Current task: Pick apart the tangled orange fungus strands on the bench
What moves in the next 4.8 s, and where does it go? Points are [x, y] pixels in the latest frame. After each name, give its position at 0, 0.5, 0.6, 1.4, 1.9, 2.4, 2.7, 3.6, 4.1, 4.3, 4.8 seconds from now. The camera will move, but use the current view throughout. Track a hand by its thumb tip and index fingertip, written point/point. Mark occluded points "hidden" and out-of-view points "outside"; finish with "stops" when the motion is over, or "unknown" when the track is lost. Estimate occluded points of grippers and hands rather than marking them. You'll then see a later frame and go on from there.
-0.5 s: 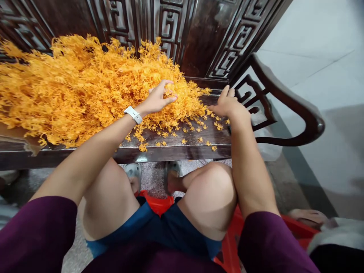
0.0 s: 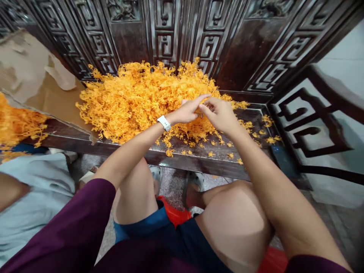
left hand: [194, 115]/[211, 96] [211, 110]/[207, 107] [211, 107]/[206, 110] [196, 97]/[192, 105] [205, 111]/[202, 115] [204, 108]/[197, 114] [201, 102]/[196, 111] [204, 96]/[204, 96] [197, 117]/[200, 90] [192, 122]/[197, 98] [209, 110]/[209, 101]
right hand: [200, 105]/[204, 110] [208, 95]/[213, 99] [207, 94]/[213, 98] [267, 83]/[257, 92] [224, 97]/[223, 100] [202, 100]/[204, 107] [295, 65]/[276, 81] [201, 97]/[205, 105] [234, 68]/[228, 86] [297, 34]/[277, 61] [220, 89]/[220, 101]

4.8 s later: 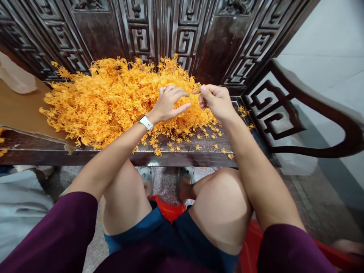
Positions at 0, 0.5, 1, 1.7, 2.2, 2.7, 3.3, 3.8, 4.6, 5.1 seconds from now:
thin orange fungus strands: [197, 91] [200, 93] [201, 93] [203, 93] [194, 36] [175, 47] [203, 74] hidden hidden hidden
left hand: [191, 104]/[190, 96] [195, 91]/[195, 86] [178, 121]/[185, 105] [178, 112]/[177, 79] [180, 104]/[169, 70] unknown
right hand: [198, 83]/[200, 95] [199, 85]/[202, 94] [217, 86]/[212, 94] [187, 91]/[194, 97] [175, 31]/[185, 47] [156, 47]/[170, 59] [191, 68]/[192, 76] [176, 108]/[174, 88] [177, 107]/[176, 92] [178, 99]/[176, 88]

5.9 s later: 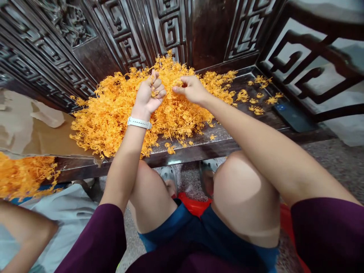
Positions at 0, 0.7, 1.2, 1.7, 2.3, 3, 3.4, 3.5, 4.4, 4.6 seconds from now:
long tangled orange fungus clump: [177, 83] [178, 91] [194, 30] outside outside hidden hidden hidden [160, 39] hidden
left hand: [149, 68]/[154, 75] [144, 59]/[160, 70] [184, 98]/[178, 84] [183, 102]/[181, 90] [187, 107]/[186, 98] [189, 107]/[188, 98] [189, 110]/[190, 101] [190, 110]/[190, 101] [164, 59]/[169, 72] [171, 75]/[169, 87]
right hand: [167, 89]/[181, 89] [168, 81]/[180, 79] [177, 56]/[198, 44] outside unknown

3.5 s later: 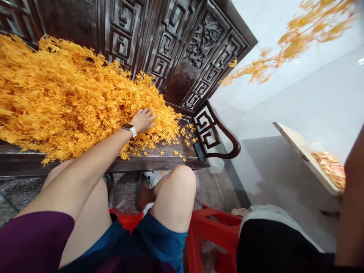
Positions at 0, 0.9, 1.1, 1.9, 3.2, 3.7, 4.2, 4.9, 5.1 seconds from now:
left hand: [155, 123]/[156, 116] [166, 83]/[160, 90] [161, 93]/[154, 100] [157, 95]/[156, 100] [168, 95]/[166, 100] unknown

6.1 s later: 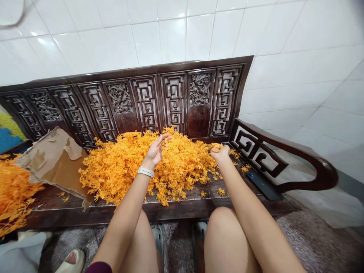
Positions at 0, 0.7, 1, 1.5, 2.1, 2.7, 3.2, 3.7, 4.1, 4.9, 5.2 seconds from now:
left hand: [163, 136]/[167, 136] [171, 141]/[171, 136] [170, 139]/[171, 137] [184, 149]/[181, 154] [168, 137]/[170, 141] [179, 141]/[178, 142] [181, 141]/[180, 152] [178, 142]/[178, 148] [166, 134]/[167, 140] [171, 136]/[172, 141] [163, 133]/[165, 136]
right hand: [224, 145]/[222, 145] [213, 137]/[211, 138] [184, 138]/[184, 142] [179, 141]/[183, 146] [218, 139]/[211, 137] [178, 143]/[181, 145] [182, 138]/[185, 146] [178, 142]/[183, 149] [205, 168]/[206, 167] [179, 150]/[178, 153] [180, 146]/[178, 155]

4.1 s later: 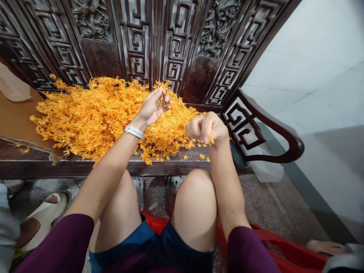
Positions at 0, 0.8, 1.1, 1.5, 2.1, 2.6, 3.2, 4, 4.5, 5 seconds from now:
small orange fungus sprig: hidden hidden [161, 102] [170, 104] [175, 105] [187, 121] [189, 112] [187, 117] [181, 106] [168, 106]
left hand: [163, 84]/[163, 93] [170, 88]/[170, 96] [159, 81]/[161, 87] [173, 92]/[172, 96] [171, 89]/[173, 94] [165, 84]/[173, 93] [193, 120]/[179, 123] [191, 115]/[179, 122] [185, 104]/[178, 112] [174, 97]/[174, 104]
right hand: [211, 134]/[206, 133] [176, 109]/[174, 114] [180, 104]/[173, 116] [176, 106]/[177, 114] [176, 104]/[177, 117] [196, 91]/[189, 111] [194, 92]/[190, 105] [192, 93]/[188, 108] [209, 88]/[201, 102] [204, 116]/[200, 114]

